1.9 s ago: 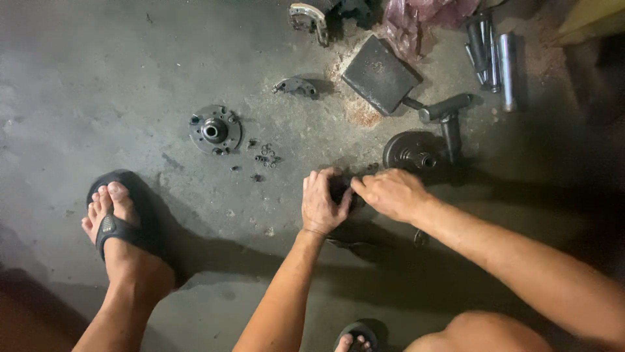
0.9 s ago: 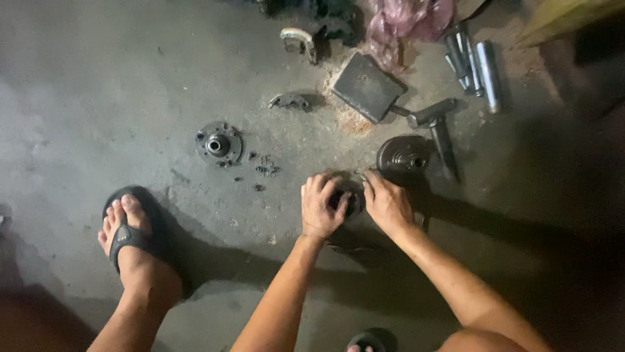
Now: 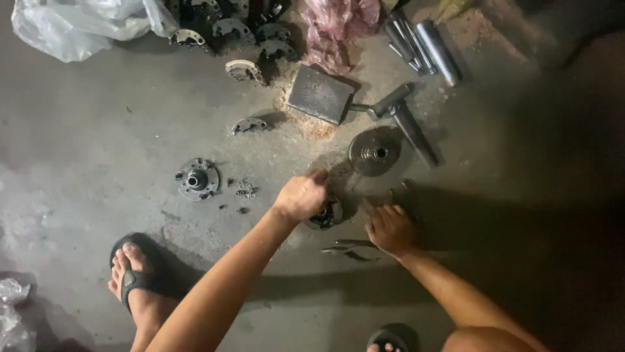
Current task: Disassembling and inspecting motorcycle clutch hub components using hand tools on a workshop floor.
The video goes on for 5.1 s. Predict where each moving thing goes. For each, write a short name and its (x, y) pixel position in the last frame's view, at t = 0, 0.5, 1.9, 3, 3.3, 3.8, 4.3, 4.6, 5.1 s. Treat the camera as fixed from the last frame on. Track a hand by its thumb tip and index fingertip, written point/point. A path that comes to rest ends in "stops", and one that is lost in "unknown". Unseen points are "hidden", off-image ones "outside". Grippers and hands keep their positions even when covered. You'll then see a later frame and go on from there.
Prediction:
left hand: (316, 196)/(318, 192) (334, 233)/(326, 226) (327, 243)/(328, 223) (303, 216)/(295, 223) (303, 220)/(299, 222) stops

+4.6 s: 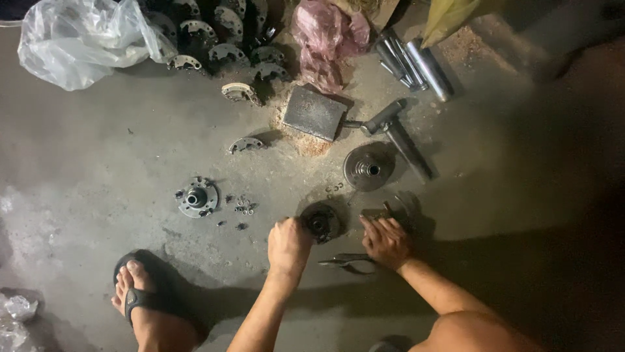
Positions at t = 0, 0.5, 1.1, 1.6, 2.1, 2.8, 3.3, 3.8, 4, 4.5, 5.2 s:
gray-handled spring hook tool: (383, 215) (383, 215) (383, 215) (377, 224) (361, 258) (362, 255) (358, 255) (365, 254) (363, 255) (352, 261) (352, 262)
left hand: (301, 229)/(300, 232) (302, 229)/(301, 230) (291, 210)/(283, 196) (339, 243)/(304, 196) (332, 245)/(327, 196) (335, 240)/(326, 195) (333, 239)/(327, 194) stops
right hand: (370, 230)/(363, 216) (369, 230)/(364, 216) (369, 229)/(362, 213) (366, 222)/(363, 213) (349, 233)/(347, 231) (347, 232)/(351, 233) (347, 231)/(352, 234) (346, 226)/(347, 230) (345, 230)/(358, 234) (343, 236)/(339, 239) (343, 232)/(350, 241)

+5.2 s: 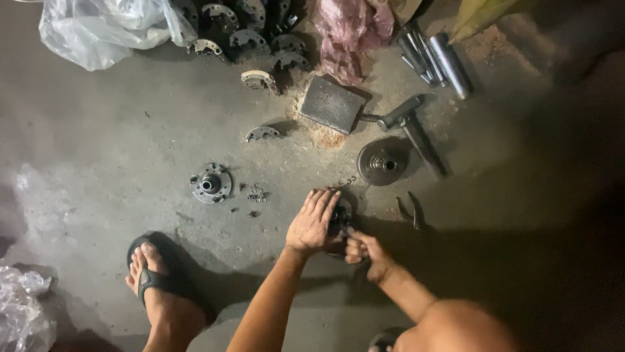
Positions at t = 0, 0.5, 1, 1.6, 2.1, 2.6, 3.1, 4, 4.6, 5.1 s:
dark round clutch hub assembly: (336, 215) (336, 215) (330, 213) (323, 219) stops
gray-handled spring hook tool: (359, 261) (357, 257) (357, 262) (352, 263) (349, 261) (347, 265) (342, 266) (347, 264) (345, 260) (352, 264)
left hand: (343, 233)/(336, 192) (343, 237)/(335, 193) (339, 235)/(324, 185) (333, 244)/(323, 192) (329, 245)/(324, 197) (331, 244)/(324, 199) stops
right hand: (352, 230)/(359, 240) (352, 232)/(349, 236) (350, 235)/(346, 237) (343, 234)/(341, 235) (341, 233)/(341, 234) (343, 240)/(341, 243) (339, 237)/(340, 238) (341, 234)/(349, 242) (341, 230)/(344, 236) (344, 233)/(349, 238)

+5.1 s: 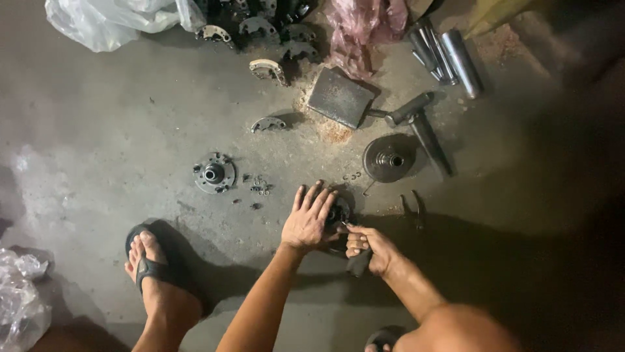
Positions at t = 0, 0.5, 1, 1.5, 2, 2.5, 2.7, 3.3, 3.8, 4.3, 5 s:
gray-handled spring hook tool: (358, 257) (356, 257) (356, 254) (358, 253) (359, 254) (369, 249) (369, 249) (368, 249) (372, 265) (364, 267) (355, 256)
right hand: (351, 226)/(357, 231) (348, 227)/(348, 230) (348, 229)/(347, 236) (349, 226)/(346, 235) (348, 225)/(346, 231) (347, 224)/(349, 230) (345, 223)/(349, 228) (352, 223)/(348, 230) (364, 233)/(359, 238) (354, 237)/(350, 236) (347, 235)/(348, 238)

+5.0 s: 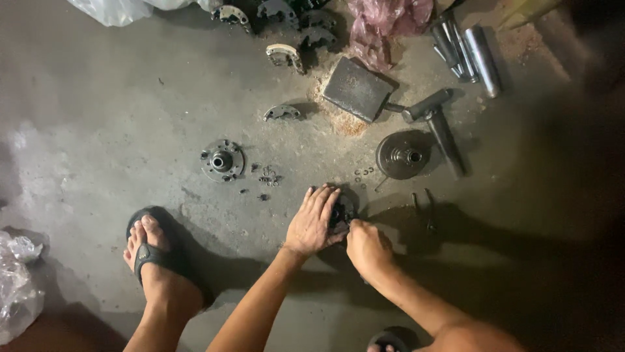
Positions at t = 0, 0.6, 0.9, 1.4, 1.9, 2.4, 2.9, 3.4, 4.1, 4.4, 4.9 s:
gray-handled spring hook tool: (361, 252) (362, 251) (364, 256) (368, 258) (368, 255) (372, 250) (386, 234) (399, 234) stops
left hand: (346, 235)/(335, 187) (346, 233)/(334, 189) (346, 236)/(332, 192) (349, 234)/(332, 191) (348, 230)/(333, 189) (349, 231)/(334, 188) (351, 227)/(340, 183) (394, 137)/(403, 121) (431, 48)/(422, 50) (383, 158)/(386, 148) (340, 211)/(328, 196)
right hand: (354, 230)/(355, 232) (357, 235)/(357, 236) (351, 226)/(355, 235) (353, 225)/(352, 228) (356, 223)/(356, 224) (357, 222)/(360, 229) (376, 215)/(376, 211) (506, 172)/(517, 166) (493, 174)/(511, 169) (495, 177)/(512, 171) (498, 177)/(515, 173)

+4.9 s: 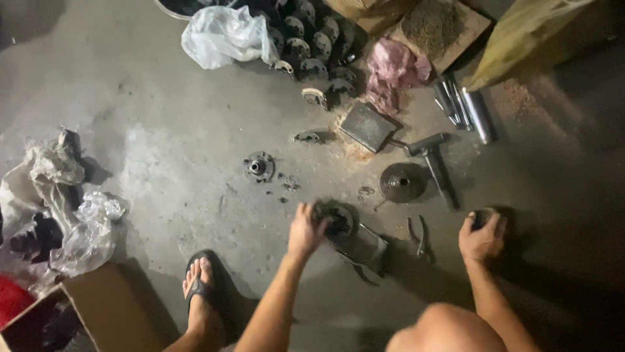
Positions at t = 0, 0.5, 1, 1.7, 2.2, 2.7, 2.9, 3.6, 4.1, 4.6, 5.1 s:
curved dark clutch shoe: hidden (349, 211) (352, 208) (359, 205) (375, 196) (340, 163) stops
left hand: (327, 217)/(319, 203) (325, 222)/(320, 204) (321, 227)/(322, 206) (338, 221)/(326, 203) (331, 221)/(320, 204) (318, 225)/(312, 205) (318, 226)/(312, 206) (319, 224)/(318, 208) (320, 223)/(314, 212) (322, 223)/(315, 212) (333, 225)/(320, 214)
right hand: (472, 212)/(486, 210) (342, 218)/(344, 200) (349, 205)/(351, 191) (353, 201)/(363, 195) (368, 198)/(376, 186) (339, 170)/(336, 156) (342, 169)/(349, 150) (339, 227)/(336, 218) (339, 222)/(343, 208) (335, 223)/(335, 217) (341, 219)/(341, 212)

